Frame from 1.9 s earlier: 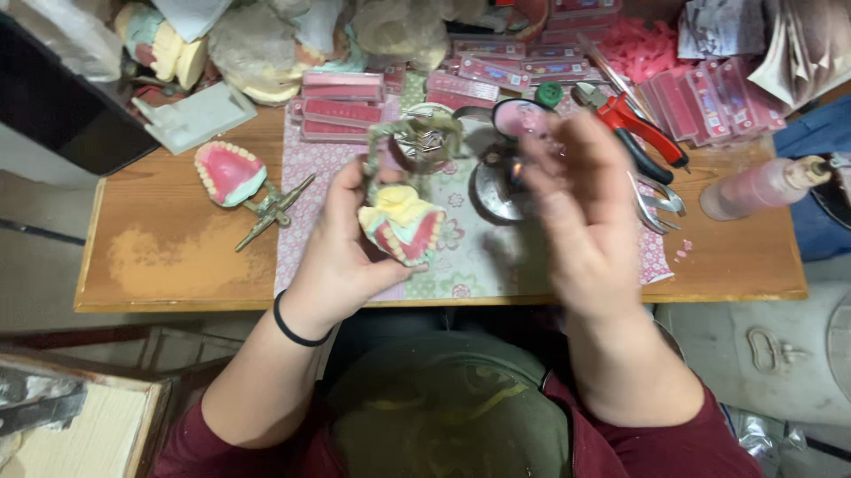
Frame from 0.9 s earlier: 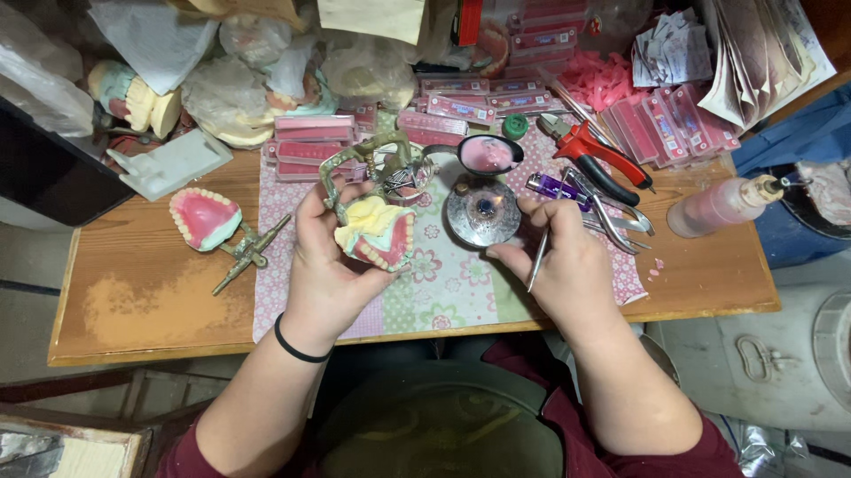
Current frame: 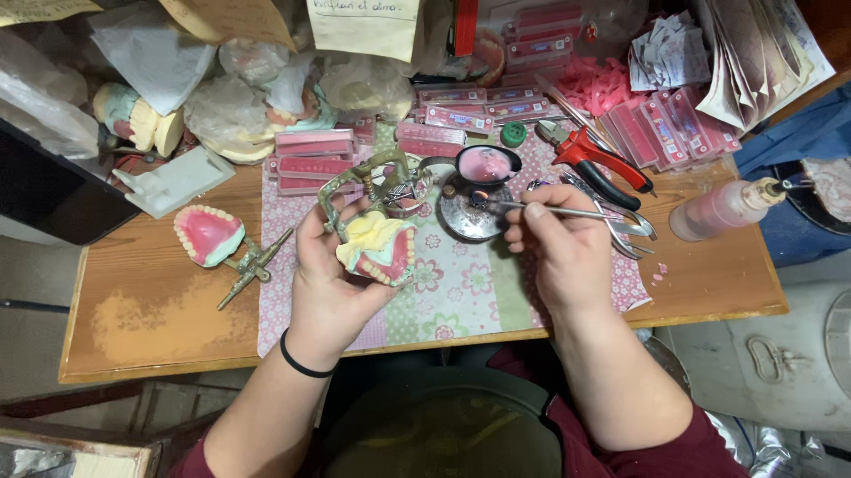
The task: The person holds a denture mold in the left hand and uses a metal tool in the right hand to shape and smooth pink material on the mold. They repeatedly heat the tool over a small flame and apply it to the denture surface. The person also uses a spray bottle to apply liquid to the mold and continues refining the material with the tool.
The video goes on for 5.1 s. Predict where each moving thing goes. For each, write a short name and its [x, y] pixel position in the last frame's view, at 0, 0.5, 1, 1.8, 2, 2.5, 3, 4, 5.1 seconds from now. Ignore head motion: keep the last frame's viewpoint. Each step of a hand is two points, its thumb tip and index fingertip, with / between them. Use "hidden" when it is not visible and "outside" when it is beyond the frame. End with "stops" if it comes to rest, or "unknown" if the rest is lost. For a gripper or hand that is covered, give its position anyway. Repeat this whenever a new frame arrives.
denture mold on yellow plaster in a metal articulator: [375, 231] [378, 221] [403, 207] stops
slim metal wax spatula: [548, 210] [556, 210] [555, 207] [569, 190] [561, 188] [554, 186] [553, 188] [553, 206] [508, 262]
left hand: [407, 275]/[338, 199] [405, 275]/[338, 182] [418, 262]/[366, 164] [414, 263]/[373, 182] [410, 261]/[369, 183] [415, 259]/[374, 178] [413, 261]/[372, 181] [406, 262]/[372, 179] [410, 270]/[377, 170]
right hand: [528, 206]/[527, 199] [573, 196]/[537, 199] [574, 197]/[540, 197] [588, 182]/[567, 180] [585, 178]/[560, 177] [577, 178]/[551, 177] [577, 182]/[551, 178] [577, 199]/[550, 200] [528, 263]/[504, 259]

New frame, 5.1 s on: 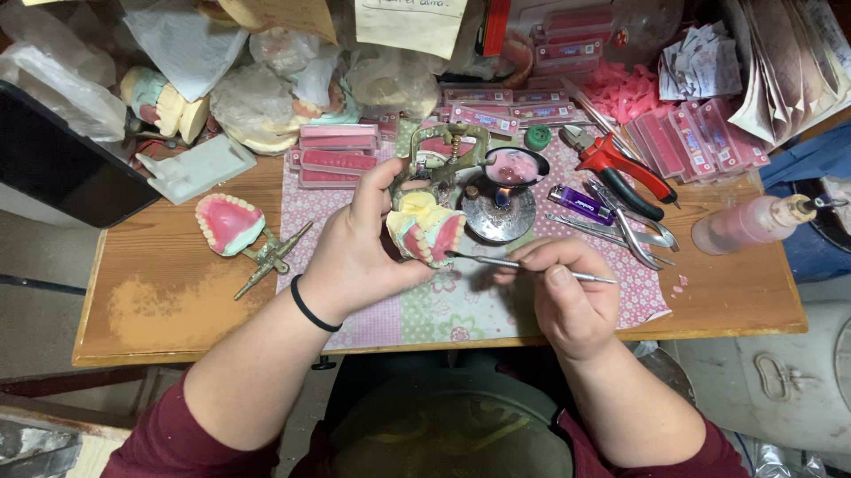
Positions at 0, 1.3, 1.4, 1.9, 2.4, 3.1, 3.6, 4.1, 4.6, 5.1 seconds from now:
slim metal wax spatula: [532, 267] [578, 194] [577, 192] [576, 208] [580, 224] [530, 262] [533, 272] [530, 281] [566, 246] [585, 198]
right hand: [553, 269]/[527, 263] [617, 189]/[581, 186] [618, 189]/[583, 184] [607, 198]/[576, 198] [605, 215]/[566, 214] [543, 273]/[513, 259] [547, 285]/[521, 270] [547, 298]/[519, 283] [589, 247]/[547, 239] [620, 192]/[584, 189]

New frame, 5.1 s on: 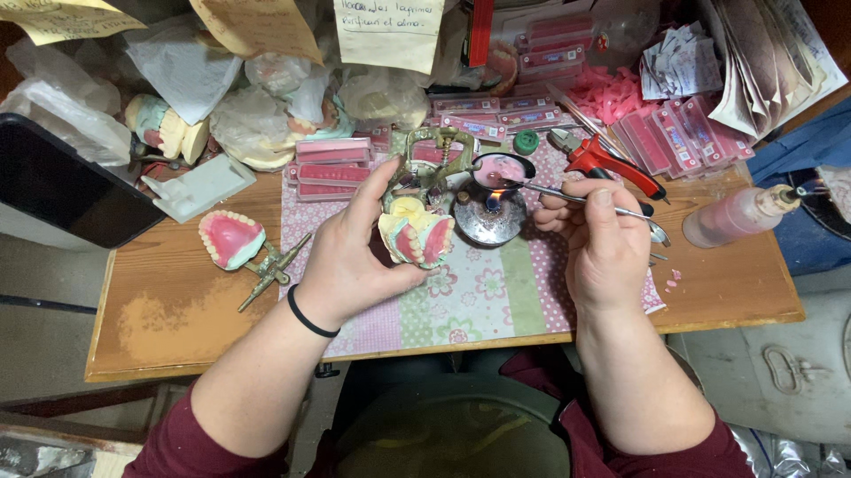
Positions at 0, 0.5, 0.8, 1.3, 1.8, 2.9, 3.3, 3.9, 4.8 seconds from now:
slim metal wax spatula: [572, 198] [588, 215] [517, 261] [520, 258] [563, 228] [567, 195] [569, 204] [529, 242] [522, 264]
right hand: [604, 191]/[571, 189] [613, 207]/[571, 203] [521, 268]/[500, 259] [528, 266]/[504, 254] [576, 225]/[542, 223] [594, 190]/[563, 183] [603, 198]/[571, 197] [556, 233]/[526, 237] [536, 271]/[507, 262]

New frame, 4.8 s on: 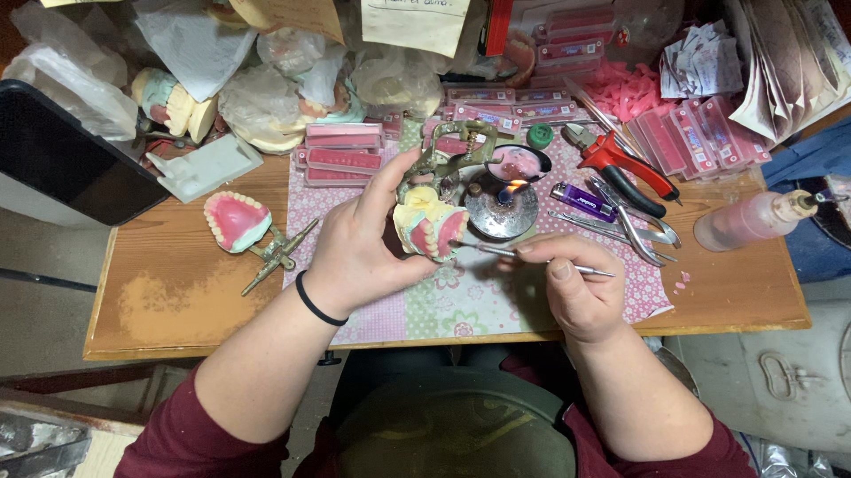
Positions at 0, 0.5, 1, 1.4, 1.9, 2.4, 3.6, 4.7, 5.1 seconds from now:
slim metal wax spatula: [535, 259] [532, 253] [532, 268] [531, 271] [591, 192] [600, 210] [512, 266] [572, 215] [580, 213]
left hand: [429, 259]/[412, 156] [430, 261]/[412, 153] [430, 263]/[408, 152] [435, 261]/[407, 150] [432, 261]/[400, 156] [432, 261]/[396, 162] [433, 258]/[404, 160] [427, 256]/[401, 148] [425, 253]/[390, 152]
right hand: [549, 267]/[518, 256] [548, 267]/[520, 254] [549, 280]/[523, 267] [550, 286]/[521, 274] [624, 185]/[591, 180] [624, 203]/[589, 195] [525, 283]/[500, 264] [599, 204]/[563, 207] [599, 199]/[564, 201]

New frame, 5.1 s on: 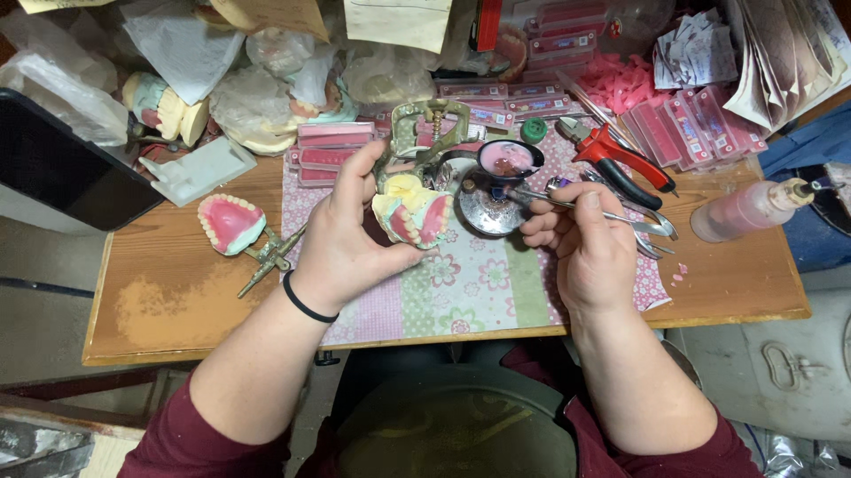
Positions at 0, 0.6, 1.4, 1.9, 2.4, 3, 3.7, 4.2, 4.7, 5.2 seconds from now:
slim metal wax spatula: [574, 207] [573, 205] [574, 208] [573, 208] [540, 237] [526, 247] [569, 213] [583, 195] [530, 238] [520, 245]
left hand: [419, 251]/[380, 150] [421, 256]/[385, 146] [419, 256]/[389, 144] [424, 257]/[393, 145] [424, 260]/[406, 149] stops
right hand: [593, 193]/[559, 196] [597, 195]/[562, 196] [598, 197]/[564, 199] [597, 198]/[564, 199] [566, 240]/[531, 238] [530, 253]/[507, 243] [583, 213]/[550, 204] [599, 181]/[575, 182] [540, 243]/[519, 237] [525, 255]/[504, 244]

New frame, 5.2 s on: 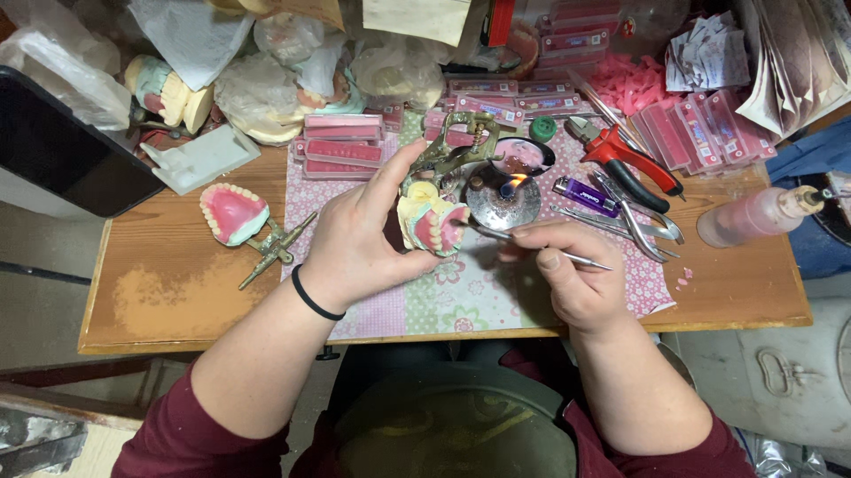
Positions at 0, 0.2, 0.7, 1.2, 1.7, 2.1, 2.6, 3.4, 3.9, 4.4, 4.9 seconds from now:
slim metal wax spatula: [532, 244] [525, 248] [522, 248] [523, 250] [530, 257] [532, 265] [536, 257] [540, 255] [546, 249] [601, 200] [532, 269]
left hand: [438, 258]/[423, 143] [438, 258]/[422, 145] [435, 257]/[421, 147] [437, 256]/[424, 147] [433, 257]/[422, 146] [434, 256]/[420, 142] [431, 255]/[415, 144] [432, 256]/[414, 143] [431, 257]/[414, 142] [431, 254]/[407, 145] [439, 256]/[401, 157]
right hand: [537, 254]/[514, 242] [530, 259]/[511, 247] [527, 260]/[507, 243] [533, 264]/[508, 247] [540, 273]/[511, 251] [542, 282]/[509, 257] [544, 271]/[518, 253] [543, 269]/[524, 254] [549, 262]/[526, 246] [613, 190]/[588, 188] [536, 285]/[512, 268]

